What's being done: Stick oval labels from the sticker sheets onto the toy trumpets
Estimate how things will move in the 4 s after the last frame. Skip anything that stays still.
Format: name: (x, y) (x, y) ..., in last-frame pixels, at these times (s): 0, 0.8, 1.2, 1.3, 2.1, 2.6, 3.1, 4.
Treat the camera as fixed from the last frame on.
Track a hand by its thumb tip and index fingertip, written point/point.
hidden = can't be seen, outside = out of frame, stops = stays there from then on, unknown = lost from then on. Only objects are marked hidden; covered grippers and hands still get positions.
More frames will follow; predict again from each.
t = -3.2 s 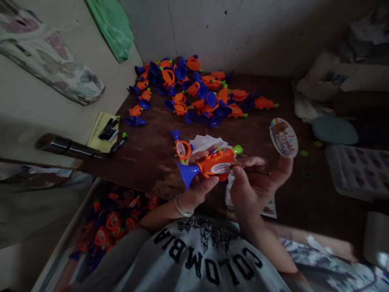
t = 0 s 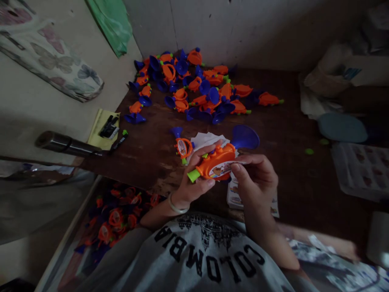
orange and blue toy trumpet: (220, 160) (224, 152) (222, 152) (222, 152) (189, 155) (153, 153) stops
white sticker sheet: (210, 140) (210, 140) (210, 140) (210, 140) (210, 140) (210, 140) (217, 167) (216, 169)
oval printed label: (222, 169) (226, 160) (224, 160) (224, 160) (194, 158) (154, 152) (152, 157) (152, 157)
left hand: (217, 181)/(214, 147) (219, 172)/(217, 148) (219, 174)/(214, 149) (218, 175)/(215, 149) (190, 167)/(186, 148) (177, 162)/(174, 148) (214, 150)/(216, 136) (219, 167)/(223, 155)
right hand: (230, 164)/(237, 164) (229, 161)/(234, 161) (226, 160)/(230, 160) (225, 160)/(230, 160) (235, 146)/(261, 126) (228, 160)/(238, 144) (234, 167)/(241, 154) (226, 181)/(219, 182)

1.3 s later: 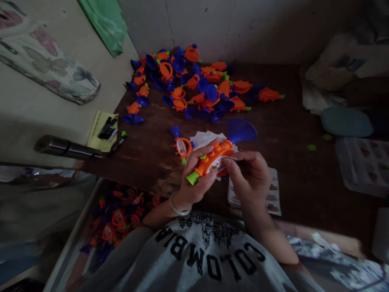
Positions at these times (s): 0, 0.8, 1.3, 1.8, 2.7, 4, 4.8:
orange and blue toy trumpet: (216, 156) (186, 157) (152, 154) stops
white sticker sheet: (208, 138) (208, 138) (208, 138) (215, 168) (213, 172) (217, 173) (209, 145)
oval printed label: (219, 164) (190, 160) (153, 153) (151, 158) stops
oval printed label: hidden hidden hidden hidden hidden (225, 185) (289, 142)
oval printed label: hidden hidden hidden hidden (222, 174) (224, 169) (342, 149)
left hand: (217, 176)/(212, 150) (188, 168)/(184, 149) (177, 162)/(173, 149) (213, 149)/(215, 135) (218, 167)/(222, 155) (224, 144)/(230, 136) (208, 121)/(212, 120)
right hand: (224, 160)/(228, 160) (234, 145)/(261, 123) (228, 158)/(238, 142) (234, 166)/(240, 153) (225, 182)/(218, 183) (231, 187)/(222, 184) (263, 177)/(331, 168)

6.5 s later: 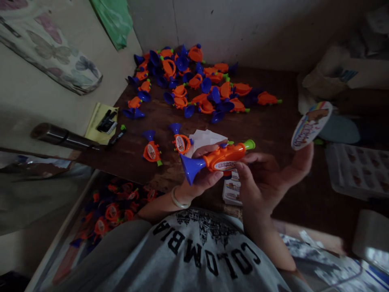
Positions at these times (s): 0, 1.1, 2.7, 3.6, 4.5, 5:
orange and blue toy trumpet: (221, 157) (227, 157) (216, 157) (222, 156) (172, 138) (162, 144)
white sticker sheet: (207, 140) (207, 140) (207, 140) (207, 140) (207, 140) (211, 155)
oval printed label: (312, 125) (333, 124) hidden (222, 163) (180, 149) (164, 144)
left hand: (224, 176)/(217, 150) (225, 171)/(219, 154) (221, 171)/(215, 142) (218, 171)/(217, 151) (178, 151)/(177, 138) (201, 172)/(206, 160)

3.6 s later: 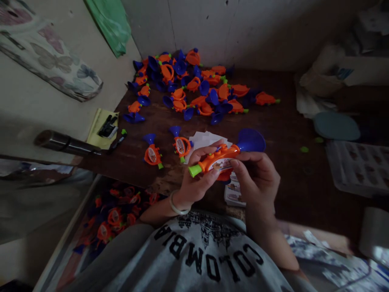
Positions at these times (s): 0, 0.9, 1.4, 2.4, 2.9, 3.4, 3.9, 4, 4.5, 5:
orange and blue toy trumpet: (221, 158) (172, 141) (163, 148) stops
white sticker sheet: (205, 140) (205, 140) (211, 156) (210, 156) (208, 163) (207, 162) (205, 158) (205, 157) (206, 157) (206, 152)
oval printed label: (221, 165) (180, 152) (164, 148) stops
oval printed label: hidden hidden hidden (223, 169) (230, 165) (241, 146) (232, 155) (232, 156) (224, 167) (219, 204)
left hand: (218, 172)/(216, 152) (179, 154)/(176, 141) (203, 173)/(207, 162) (211, 148)/(212, 141) (200, 140)/(201, 137) (199, 140)/(199, 137) (200, 140)/(200, 139) (198, 140)/(199, 138) (198, 142)/(198, 140) (208, 131)/(208, 130)
right hand: (230, 160)/(235, 159) (232, 150)/(248, 134) (220, 165)/(229, 150) (228, 168)/(223, 167) (231, 179)/(228, 183) (229, 176)/(249, 156) (228, 175)/(230, 163) (228, 175)/(231, 162) (223, 176)/(223, 174) (227, 205)/(221, 210)

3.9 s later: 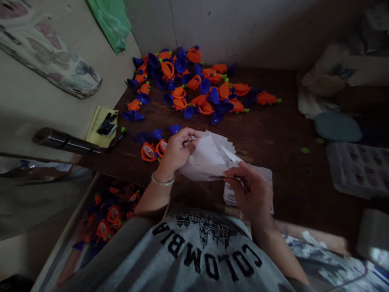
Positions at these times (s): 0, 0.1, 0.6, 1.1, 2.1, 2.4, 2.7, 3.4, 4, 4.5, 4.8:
orange and blue toy trumpet: hidden hidden hidden hidden hidden (217, 110) (212, 117) (214, 166) (217, 163) stops
white sticker sheet: (204, 160) (204, 159) (205, 158) (206, 152) (210, 154) (203, 138) stops
oval printed label: (221, 177) (221, 177) (218, 175) (216, 180) (212, 191) (249, 168) (301, 136) (236, 163) (223, 170) (222, 166) (220, 166)
oval printed label: (232, 155) (231, 156) (224, 167) (218, 205) (219, 179) (242, 167) (340, 156) (328, 140) (267, 136) stops
left hand: (200, 140)/(199, 138) (198, 139)/(198, 138) (198, 141)/(198, 140) (208, 131)/(208, 130) (216, 145)/(216, 130) (214, 114)/(216, 112) (202, 108)/(203, 106) (219, 178)/(217, 150) (224, 186)/(218, 153) (223, 175)/(219, 151) (222, 172)/(217, 152)
right hand: (228, 176)/(230, 164) (227, 175)/(231, 163) (223, 176)/(223, 174) (226, 206)/(220, 211) (223, 194)/(228, 184) (230, 193)/(255, 176) (249, 175)/(333, 170) (249, 166)/(330, 158) (234, 165)/(277, 144) (234, 164)/(276, 143) (230, 163)/(275, 144)

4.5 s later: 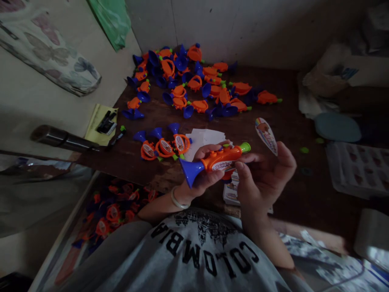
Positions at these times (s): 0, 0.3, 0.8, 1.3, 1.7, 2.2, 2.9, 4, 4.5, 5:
orange and blue toy trumpet: (218, 161) (217, 160) (217, 158) (227, 147) (211, 143) (211, 148) (210, 146) (218, 144) (177, 137) (162, 143)
white sticker sheet: (234, 188) (234, 188) (234, 188) (234, 188) (234, 188) (234, 188) (234, 188) (234, 188) (234, 188) (250, 185)
oval printed label: (222, 165) (221, 165) (221, 164) (224, 156) hidden hidden hidden hidden hidden hidden
oval printed label: (266, 136) (266, 135) (263, 129) (277, 121) (247, 141) (219, 159) (217, 161) (217, 159) (180, 143) (171, 142)
left hand: (223, 175)/(220, 150) (222, 171)/(218, 151) (224, 174)/(218, 152) (218, 164)/(219, 147) (224, 179)/(215, 144) (201, 159)/(214, 140) (216, 173)/(212, 140) (217, 167)/(216, 143) (179, 151)/(170, 131) (165, 156)/(167, 139)
right hand: (234, 163)/(278, 143) (230, 162)/(276, 143) (228, 160)/(272, 142) (232, 154)/(276, 127) unknown

